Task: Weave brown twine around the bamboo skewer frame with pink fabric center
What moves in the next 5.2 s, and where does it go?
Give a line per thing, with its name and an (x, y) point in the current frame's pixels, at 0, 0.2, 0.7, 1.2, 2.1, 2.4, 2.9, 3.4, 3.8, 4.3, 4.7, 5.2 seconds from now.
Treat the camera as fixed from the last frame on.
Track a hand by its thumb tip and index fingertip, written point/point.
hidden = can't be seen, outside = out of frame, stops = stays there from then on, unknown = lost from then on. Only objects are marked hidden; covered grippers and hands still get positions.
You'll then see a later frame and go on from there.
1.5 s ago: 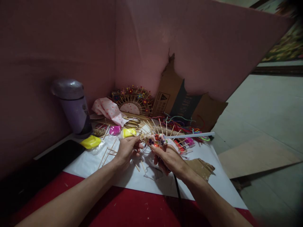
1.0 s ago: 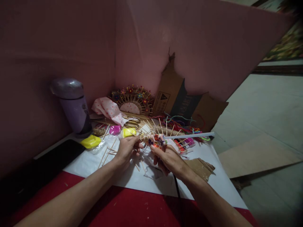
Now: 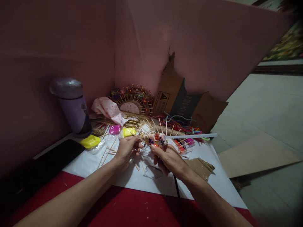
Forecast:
floral hot glue gun: (159, 143) (158, 142) (161, 140) (189, 133) (207, 176) stops
bamboo skewer frame with pink fabric center and twine: (160, 136) (160, 136) (161, 136) (163, 141) (167, 142) (164, 139) stops
right hand: (152, 145)/(156, 164) (151, 145)/(155, 165) (154, 142)/(155, 161) (180, 139)/(179, 153) (196, 162)/(194, 163) (152, 148)/(148, 147) (150, 145)/(145, 144) (149, 145)/(145, 144) (149, 145)/(144, 143) (149, 145)/(143, 144) (151, 145)/(145, 144) (148, 144)/(144, 144)

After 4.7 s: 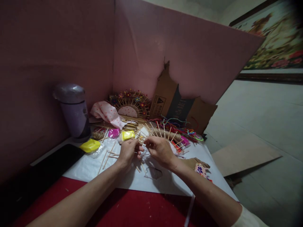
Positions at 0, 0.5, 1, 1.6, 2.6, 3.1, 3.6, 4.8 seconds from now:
bamboo skewer frame with pink fabric center and twine: (162, 140) (162, 140) (162, 139) (162, 140) (162, 140) (160, 142) (164, 144) (188, 146)
left hand: (141, 140)/(142, 144) (141, 141)/(142, 144) (141, 141)/(141, 144) (141, 140)/(142, 144) (142, 141)/(142, 144) (141, 143)/(141, 145) (141, 136)/(142, 142) (151, 140)/(155, 141)
right hand: (151, 146)/(145, 145) (148, 146)/(144, 146) (148, 145)/(145, 144) (150, 146)/(146, 145) (147, 148)/(143, 148) (155, 144)/(156, 144) (179, 149)/(177, 160) (182, 149)/(181, 149)

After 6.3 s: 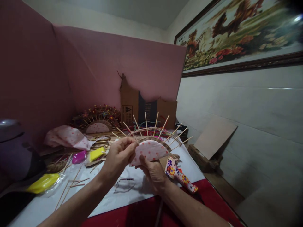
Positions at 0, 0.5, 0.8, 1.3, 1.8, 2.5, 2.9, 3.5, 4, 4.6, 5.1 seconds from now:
bamboo skewer frame with pink fabric center and twine: (149, 147) (149, 146) (150, 146) (152, 146) (147, 148) (143, 153) (142, 154) (142, 154) (139, 154) (132, 155) (134, 155)
right hand: (141, 156)/(140, 154) (145, 153)/(145, 148) (145, 152)/(146, 149) (148, 150)/(149, 146) (147, 153)/(148, 147) (143, 156)/(144, 151) (143, 157)/(143, 153) (142, 155)/(141, 157) (140, 154)/(139, 164) (148, 162)/(145, 173) (176, 178)/(175, 169)

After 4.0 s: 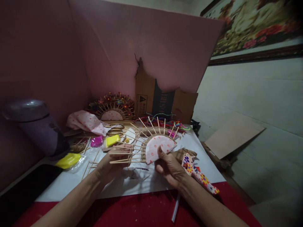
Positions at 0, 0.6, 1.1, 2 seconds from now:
floral hot glue gun: (196, 172) (195, 171) (195, 170) (195, 164)
bamboo skewer frame with pink fabric center and twine: (157, 146) (149, 146) stops
right hand: (159, 146)/(156, 156) (168, 156)/(162, 166) (194, 175)/(192, 165) (196, 170)/(195, 163)

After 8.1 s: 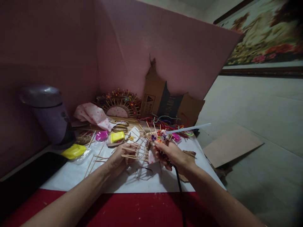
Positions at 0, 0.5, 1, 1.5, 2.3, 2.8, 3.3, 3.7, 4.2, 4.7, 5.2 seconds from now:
floral hot glue gun: (160, 140) (160, 140) (161, 140) (161, 140) (195, 165) (191, 171) stops
bamboo skewer frame with pink fabric center and twine: (151, 148) (151, 148) (151, 148) (151, 149) (157, 149) (154, 150) (153, 149) (152, 149) (152, 149) stops
right hand: (155, 142)/(157, 152) (154, 142)/(156, 153) (155, 141)/(157, 152) (156, 141)/(156, 151) (199, 169)/(194, 163) (155, 141)/(151, 140) (147, 136)/(145, 136) (145, 137)/(145, 138) (146, 136)/(144, 137) (149, 135)/(145, 132) (153, 154)/(149, 153)

